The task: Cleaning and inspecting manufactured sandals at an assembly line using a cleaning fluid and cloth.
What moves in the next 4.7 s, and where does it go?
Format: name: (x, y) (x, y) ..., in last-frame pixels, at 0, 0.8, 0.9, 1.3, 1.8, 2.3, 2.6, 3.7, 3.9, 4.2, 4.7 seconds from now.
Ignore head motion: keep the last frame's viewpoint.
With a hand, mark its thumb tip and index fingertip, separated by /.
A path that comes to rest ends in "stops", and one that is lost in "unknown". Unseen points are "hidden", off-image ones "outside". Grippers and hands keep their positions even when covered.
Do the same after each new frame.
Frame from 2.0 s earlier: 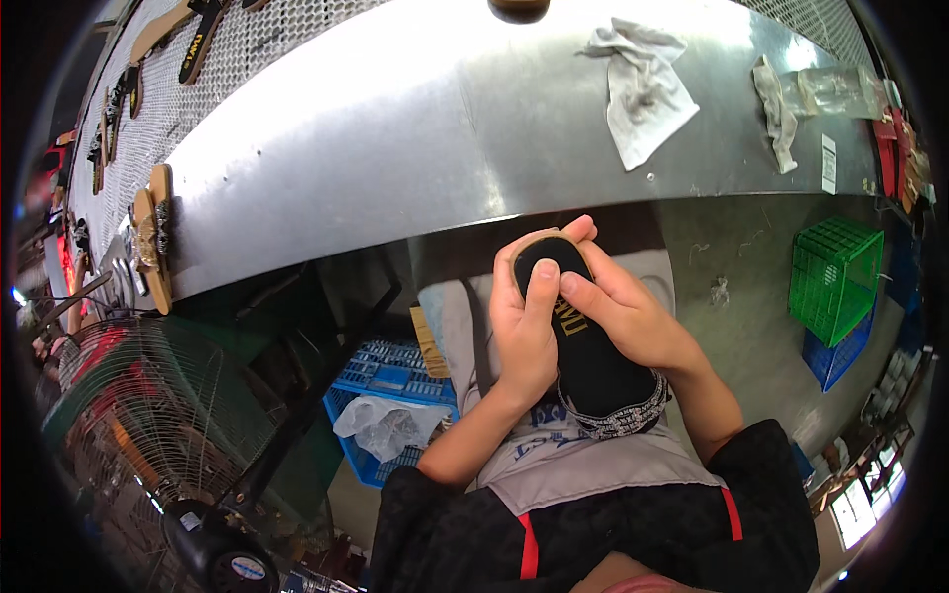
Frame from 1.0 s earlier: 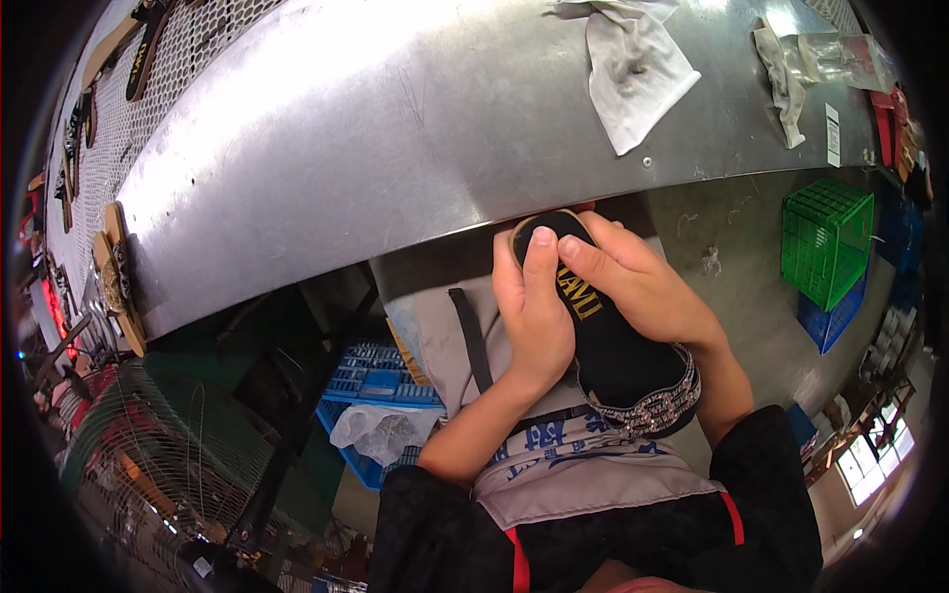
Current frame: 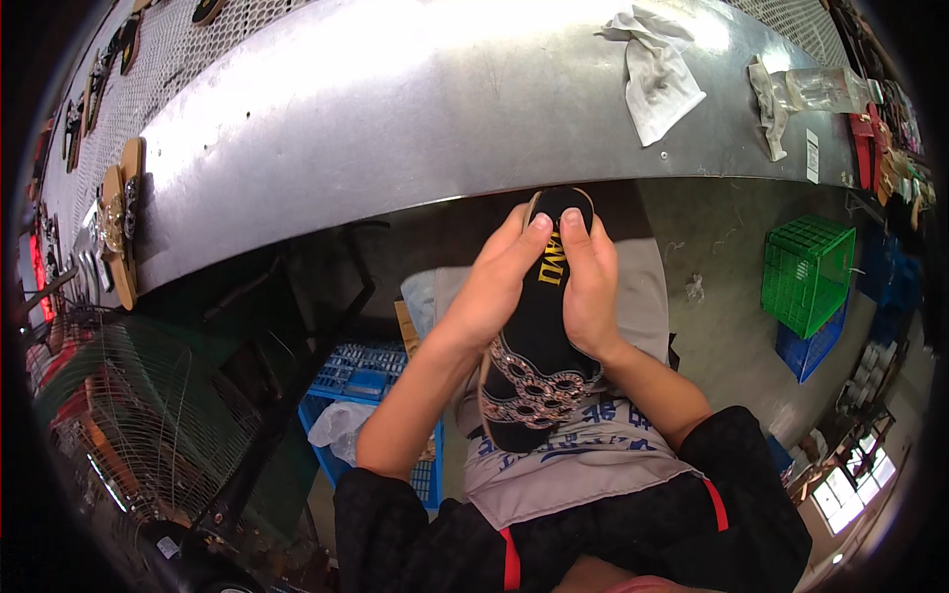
black sandal with rhinestone strap: (543, 319) (520, 328) (512, 324) (464, 307) (467, 314) (535, 364) (544, 370) (502, 200) (451, 82) stops
white cleaning cloth: (655, 77) (655, 77) (655, 77) (655, 77) (655, 77) (655, 77) (655, 77) (655, 77) (655, 77) (642, 97) (581, 355)
left hand: (540, 213)/(564, 211) (500, 415)/(463, 369) (490, 419)/(455, 372) (416, 401)/(404, 343) (413, 390)/(400, 319) (496, 437)/(474, 413) (499, 446)/(475, 422) (303, 234)/(248, 177) (362, 112)/(326, 59) (465, 275)/(473, 232) (558, 346)/(564, 323)
right hand: (577, 213)/(548, 204) (570, 205)/(540, 211) (570, 208)/(541, 214) (575, 217)/(522, 223) (561, 216)/(513, 212) (592, 300)/(576, 263) (594, 315)/(583, 280) (649, 240)/(626, 212) (652, 118)/(664, 96) (658, 96)/(666, 91) (607, 346)/(605, 330)

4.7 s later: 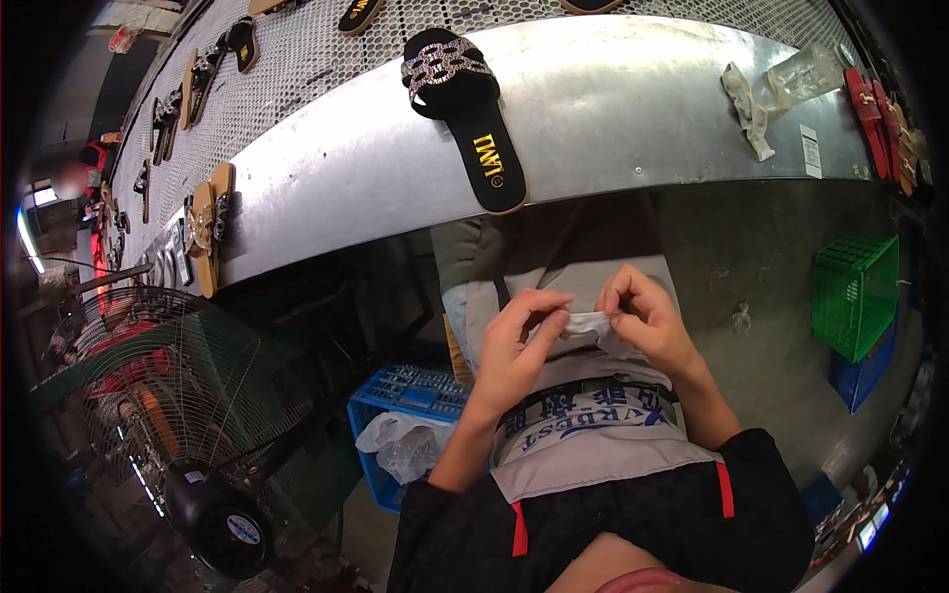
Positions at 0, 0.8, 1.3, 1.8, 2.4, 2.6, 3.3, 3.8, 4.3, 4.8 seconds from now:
white cleaning cloth: (587, 328) (588, 322) (627, 304) (590, 315) (568, 287) (583, 280) (579, 291) (615, 280) (620, 274) (612, 293)
left hand: (568, 320)/(572, 300) (588, 251)/(571, 221) (608, 303)/(607, 278) (584, 272)/(590, 227) (570, 276)/(575, 233) (573, 257)/(575, 242) (582, 277)/(572, 281) (578, 229)/(572, 257) (584, 224)/(597, 238) (567, 213)/(584, 245)
right hand: (610, 321)/(607, 308) (599, 320)/(577, 324) (642, 290)/(633, 272) (617, 308)/(612, 270) (577, 298)/(571, 288) (596, 300)/(602, 291) (600, 307)/(601, 293) (647, 224)/(636, 228) (629, 220)/(618, 233) (624, 269)/(594, 262)

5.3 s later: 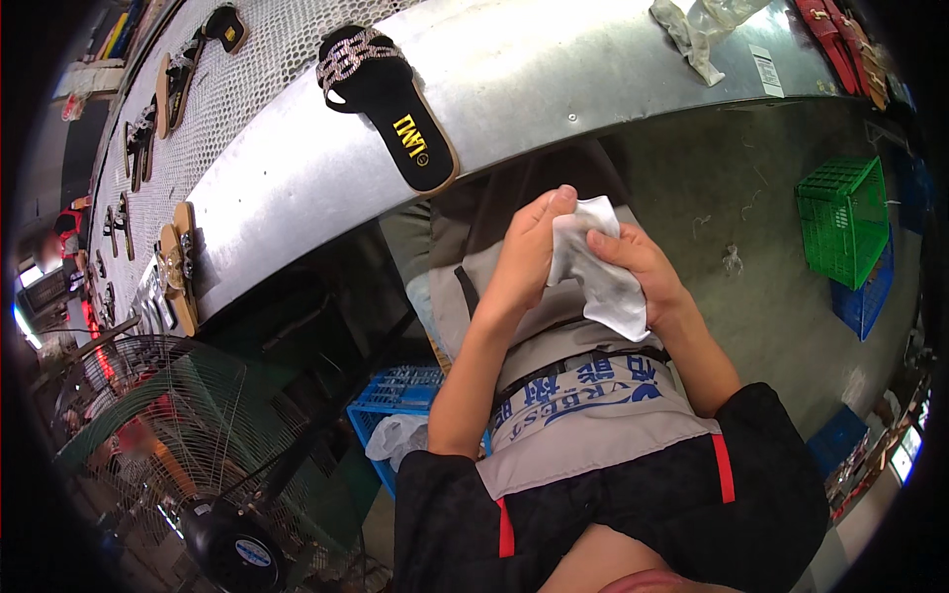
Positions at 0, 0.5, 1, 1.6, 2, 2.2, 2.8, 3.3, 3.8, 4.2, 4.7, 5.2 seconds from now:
black sandal with rhinestone strap: (390, 108) (390, 108) (390, 108) (390, 108) (390, 108) (390, 108) (390, 108) (390, 108) (390, 108) (362, 132) (358, 127) (347, 129)
white cleaning cloth: (596, 267) (723, 221) (761, 197) (794, 221) (729, 226) (710, 230) (729, 220) (699, 236) (491, 203) (475, 193) (450, 166) (505, 173)
clear plastic bottle: (727, 13) (727, 13) (727, 13) (728, 36) (658, 237) (642, 241) (674, 185) outside outside stops
left hand: (567, 188)/(584, 214) (711, 163)/(704, 204) (696, 28)/(684, 31) (772, 94)/(745, 29) (686, 271)/(668, 213) (674, 270)/(650, 226) (697, 233)/(665, 163) (653, 26)/outside (455, 194)/(375, 166) (457, 199)/(398, 169) (449, 196)/(405, 168) (449, 195)/(403, 145)
right hand: (590, 240)/(568, 239) (728, 230)/(719, 195) (779, 167)/(748, 171) (801, 205)/(784, 188) (729, 208)/(711, 184) (711, 208)/(693, 186) (740, 195)/(726, 170) (705, 210)/(693, 193) (514, 218)/(488, 198) (489, 211)/(457, 177) (472, 187)/(443, 152) (528, 200)/(500, 174)

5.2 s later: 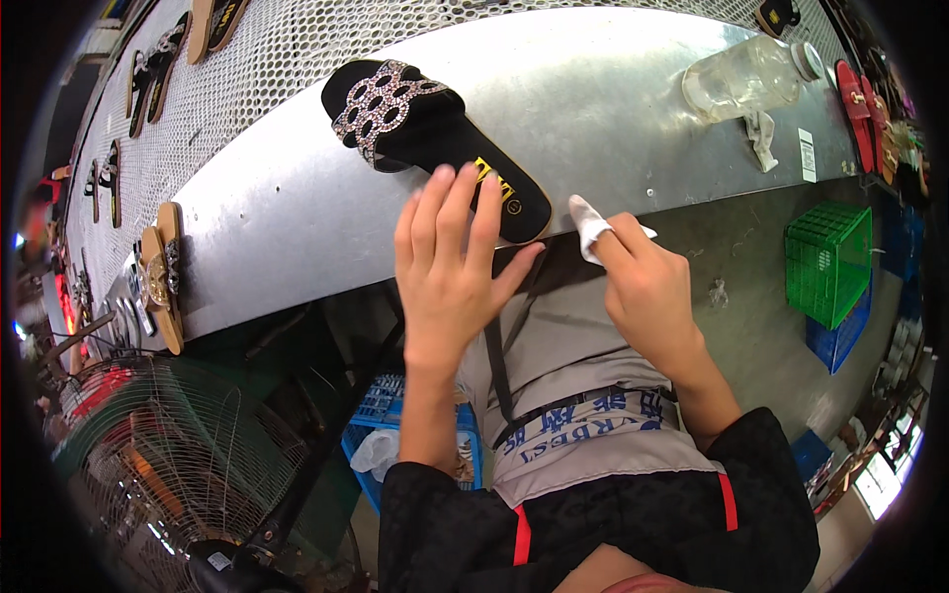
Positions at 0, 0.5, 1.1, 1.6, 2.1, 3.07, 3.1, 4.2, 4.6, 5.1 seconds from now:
black sandal with rhinestone strap: (437, 148) (448, 179) (449, 174) (448, 175) (441, 226) (458, 256) (458, 254) (461, 252) (460, 260) (463, 239)
white cleaning cloth: (592, 227) (576, 247) (568, 249) (563, 236) (631, 271) (515, 165) (509, 162) (543, 170) (529, 146) (506, 184)
left hand: (527, 238)/(493, 177) (538, 257)/(521, 141) (527, 257)/(524, 138) (534, 252)/(528, 133) (557, 194)/(518, 104) (495, 202)/(456, 112) (496, 203)/(456, 112) (501, 171)/(425, 83) (468, 290)/(337, 212) (510, 300)/(399, 245)
right hand: (610, 258)/(589, 228) (593, 275)/(579, 254) (581, 275)/(573, 256) (582, 261)/(569, 243) (650, 303)/(625, 259) (544, 196)/(523, 175) (541, 194)/(521, 172) (578, 198)/(549, 180) (563, 176)/(534, 158) (554, 189)/(490, 175)

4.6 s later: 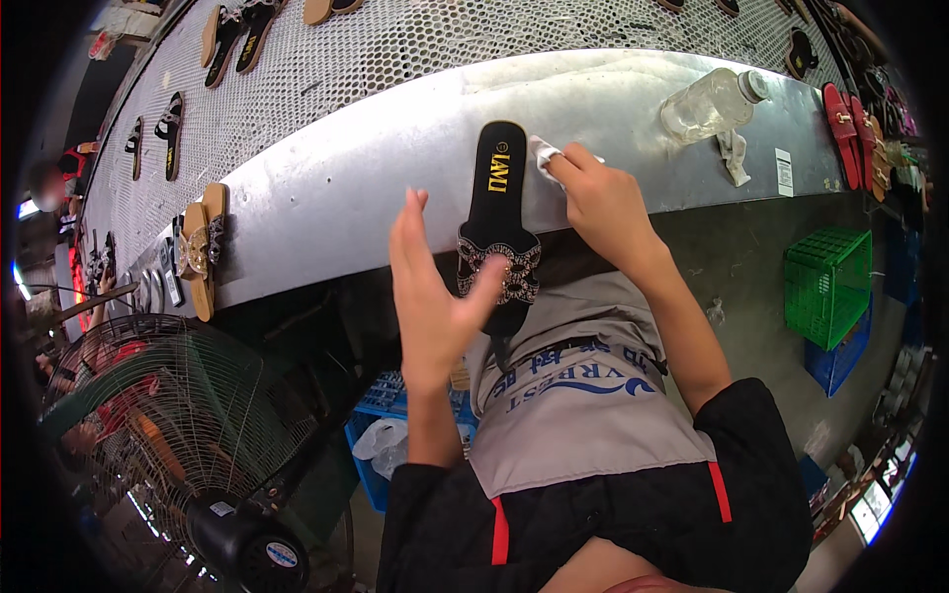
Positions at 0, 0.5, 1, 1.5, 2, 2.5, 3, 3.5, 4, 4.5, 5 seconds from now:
black sandal with rhinestone strap: (498, 230) (495, 223) (501, 222) (500, 221) (506, 218) (505, 219) (508, 217) (505, 215) (505, 213) (491, 184) (483, 166)
white cleaning cloth: (547, 157) (529, 184) (527, 240) (550, 191) (516, 209) (545, 236) (552, 215) (542, 238) (526, 224) (607, 214) (554, 255)
left hand: (501, 255)/(411, 188) (527, 275)/(449, 220) (524, 276)/(451, 212) (527, 268)/(453, 204) (528, 266)/(460, 202) (530, 267)/(459, 202) (529, 266)/(457, 199) (526, 268)/(458, 197) (527, 269)/(461, 193) (520, 216)/(444, 154) (494, 254)/(428, 211)
right hand: (571, 180)/(550, 167) (564, 191)/(517, 177) (562, 243)/(518, 234) (581, 207)/(538, 196) (546, 224)/(519, 213) (577, 248)/(537, 236) (576, 232)/(544, 216) (575, 236)/(557, 232) (564, 232)/(537, 226) (633, 226)/(611, 220) (582, 268)/(552, 252)

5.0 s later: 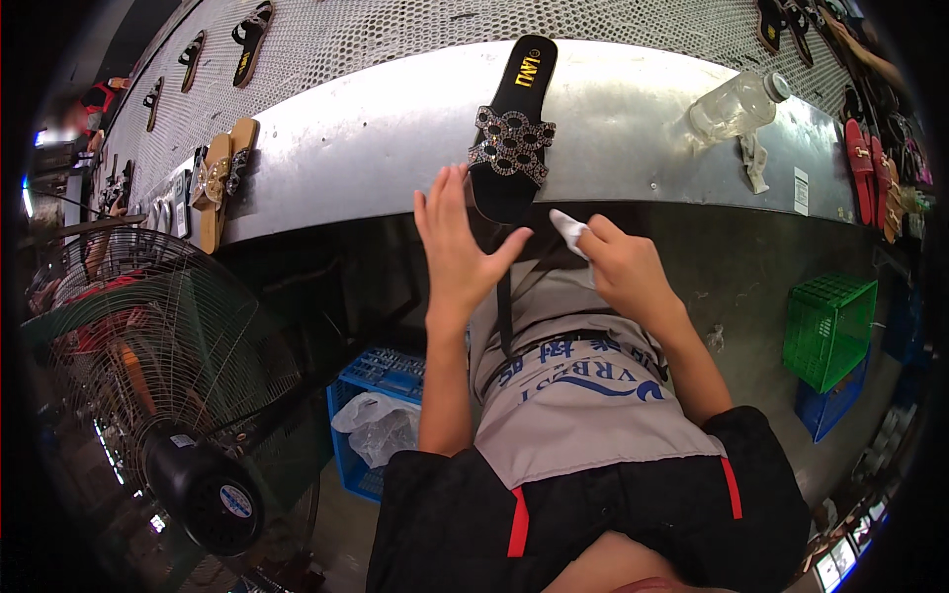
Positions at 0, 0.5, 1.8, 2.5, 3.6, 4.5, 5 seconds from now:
black sandal with rhinestone strap: (515, 130) (511, 131) (510, 114) (506, 125) (516, 30) outside outside
white cleaning cloth: (571, 233) (506, 204) (535, 126) (578, 118) (555, 162) stops
left hand: (512, 219)/(455, 164) (513, 213)/(460, 175) (521, 170)/(505, 131) (509, 201)/(496, 157) (448, 64)/(446, 81) outside outside
right hand: (597, 249)/(570, 228) (530, 231)/(513, 218) (570, 140)/(554, 131) (577, 117)/(582, 73) outside outside outside

